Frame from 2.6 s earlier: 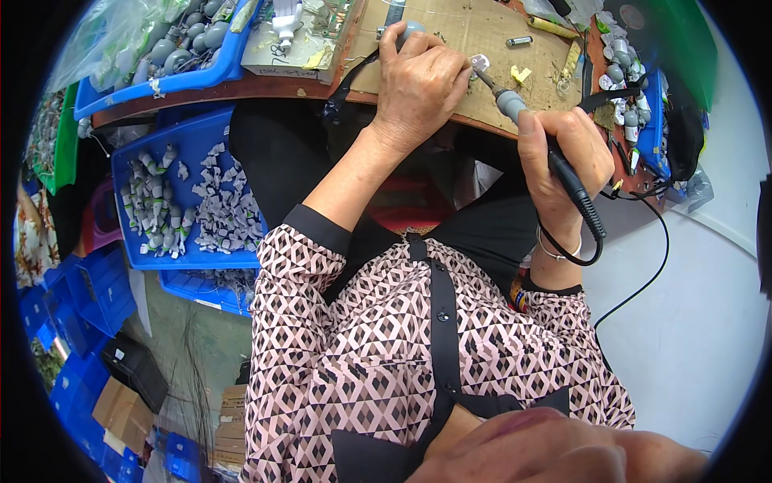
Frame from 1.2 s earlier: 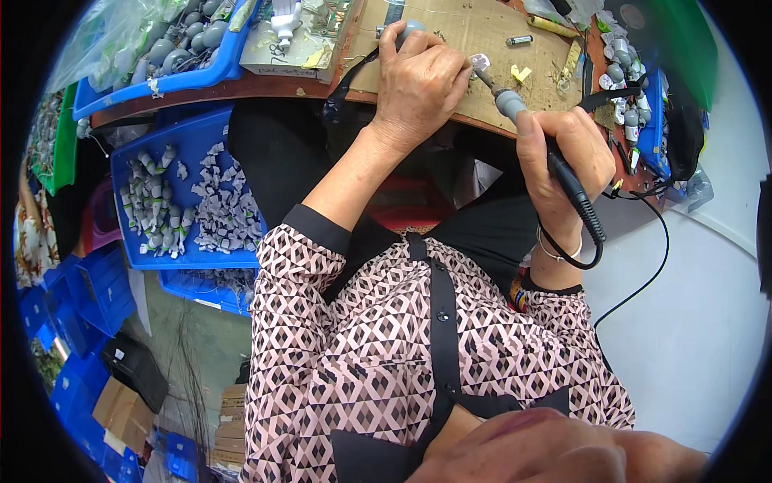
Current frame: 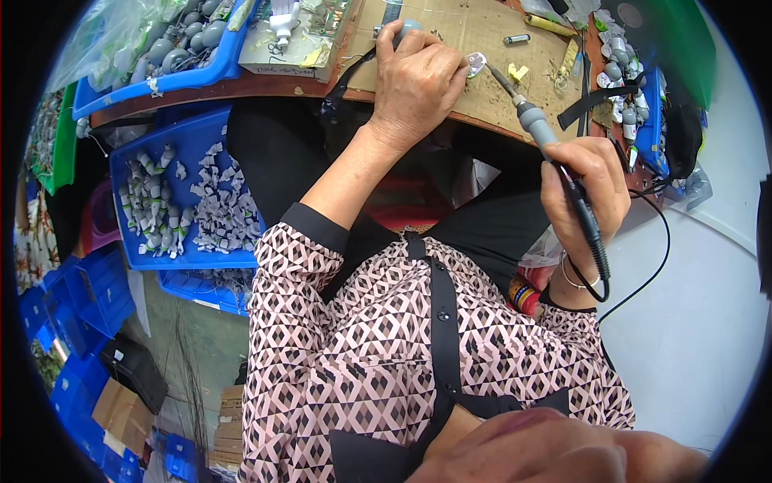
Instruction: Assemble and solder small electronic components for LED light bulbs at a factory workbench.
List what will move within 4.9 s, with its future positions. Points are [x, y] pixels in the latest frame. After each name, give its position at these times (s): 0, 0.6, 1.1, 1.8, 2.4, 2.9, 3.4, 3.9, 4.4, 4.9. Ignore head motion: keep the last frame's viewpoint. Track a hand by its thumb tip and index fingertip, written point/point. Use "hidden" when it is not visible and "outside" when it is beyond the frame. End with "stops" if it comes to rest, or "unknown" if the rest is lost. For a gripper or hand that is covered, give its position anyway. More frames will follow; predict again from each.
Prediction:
gray and black soldering iron: [546, 140] [520, 137] [510, 130] [508, 127] [508, 126] [504, 124] [504, 127] [565, 80] [559, 41] [555, 55]
right hand: [546, 156]/[555, 143] [521, 165]/[514, 142] [512, 159]/[504, 134] [509, 160]/[503, 131] [511, 151]/[502, 126] [508, 151]/[500, 125] [507, 155]/[500, 130] [566, 96]/[563, 71] [578, 39]/[560, 34] [573, 50]/[555, 47]

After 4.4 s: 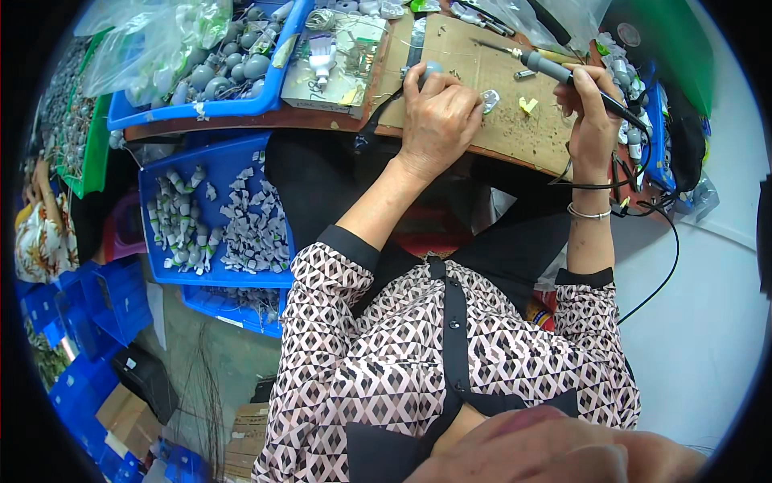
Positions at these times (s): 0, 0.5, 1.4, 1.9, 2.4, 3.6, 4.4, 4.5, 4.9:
gray and black soldering iron: [562, 74] [560, 86] [558, 84] [558, 83] [557, 82] [546, 141] [537, 130] [537, 130] [544, 131]

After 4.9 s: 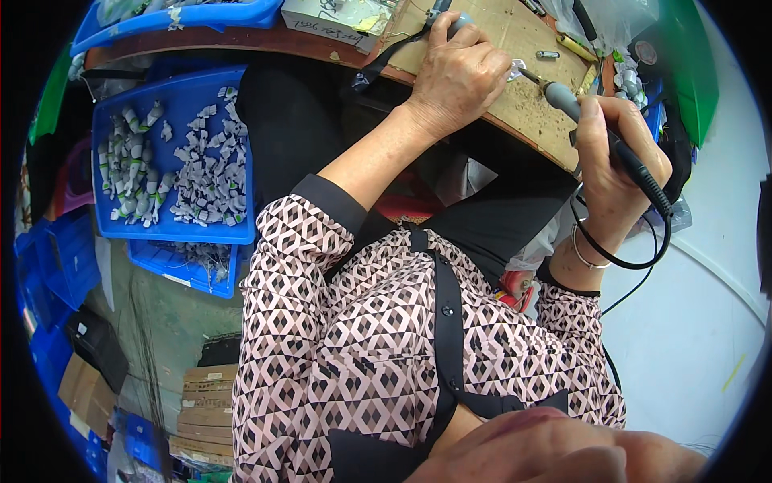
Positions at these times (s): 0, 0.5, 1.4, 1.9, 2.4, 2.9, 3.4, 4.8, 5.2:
gray and black soldering iron: [583, 118] [638, 111] [599, 76] [588, 65] [582, 58] [576, 57] [573, 58] [599, 65] [627, 67]
right hand: [585, 100]/[588, 107] [657, 127]/[660, 109] [612, 88]/[609, 73] [598, 76]/[594, 62] [582, 66]/[585, 56] [576, 63]/[582, 52] [575, 63]/[580, 55] [630, 83]/[621, 60] [656, 105]/[640, 75]

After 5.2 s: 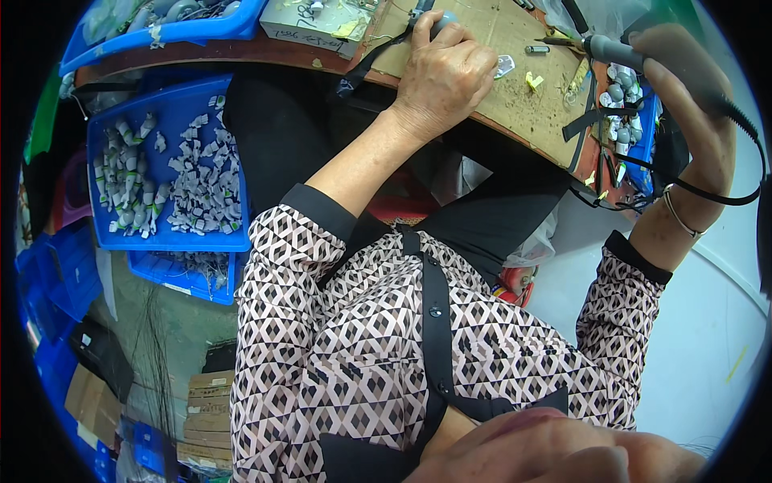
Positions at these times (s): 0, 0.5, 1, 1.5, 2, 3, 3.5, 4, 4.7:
gray and black soldering iron: [631, 57] [683, 63] [593, 71] [539, 48] [533, 49] [532, 53] [530, 52] [529, 50] [677, 119]
right hand: [662, 96]/[645, 64] [687, 98]/[699, 81] [564, 98]/[569, 82] [516, 79]/[523, 65] [516, 83]/[516, 66] [510, 83]/[513, 69] [508, 83]/[512, 69] [508, 83]/[511, 67] [703, 161]/[695, 134]

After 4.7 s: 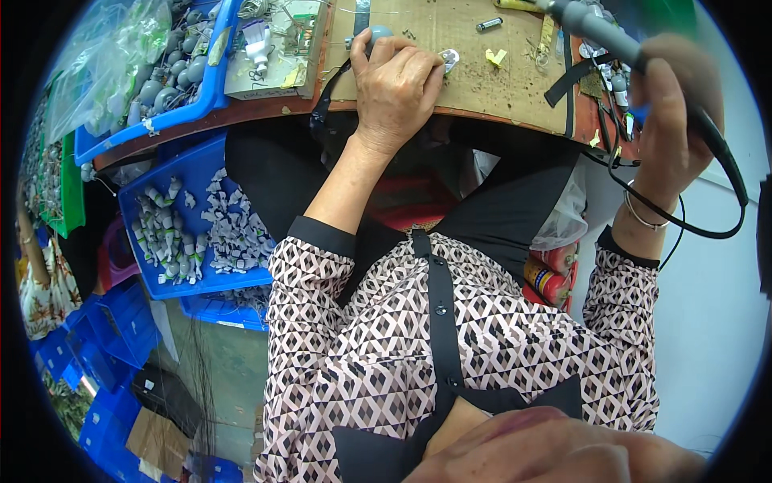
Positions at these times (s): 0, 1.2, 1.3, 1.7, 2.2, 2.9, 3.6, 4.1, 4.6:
gray and black soldering iron: [621, 45] [482, 34] [501, 29] [595, 52] [550, 70] [597, 36] outside [529, 16] [528, 19]
right hand: [669, 80]/[651, 53] [474, 68]/[466, 56] [489, 64]/[482, 47] [645, 69]/[631, 52] [561, 77]/[562, 62] [631, 25]/[610, 24] [564, 14]/outside [555, 8]/[540, 10] [551, 8]/[536, 12]

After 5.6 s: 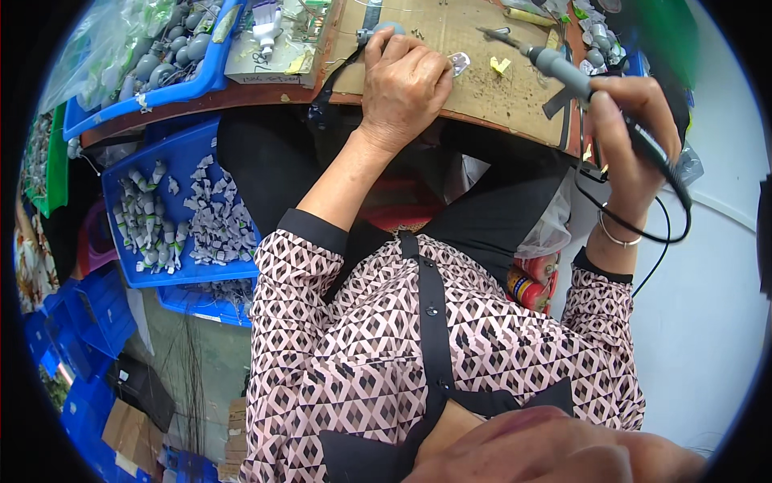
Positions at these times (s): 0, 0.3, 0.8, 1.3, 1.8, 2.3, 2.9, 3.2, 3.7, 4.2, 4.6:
gray and black soldering iron: [581, 86] [533, 121] [509, 109] [508, 105] [505, 106] [498, 104] [502, 103] [500, 103] [505, 103] [502, 103] [511, 103]
right hand: [595, 92]/[596, 84] [534, 129]/[537, 121] [508, 116]/[515, 113] [510, 114]/[511, 106] [508, 118]/[507, 109] [504, 116]/[502, 110] [508, 115]/[508, 108] [507, 114]/[507, 107] [510, 116]/[511, 109] stops

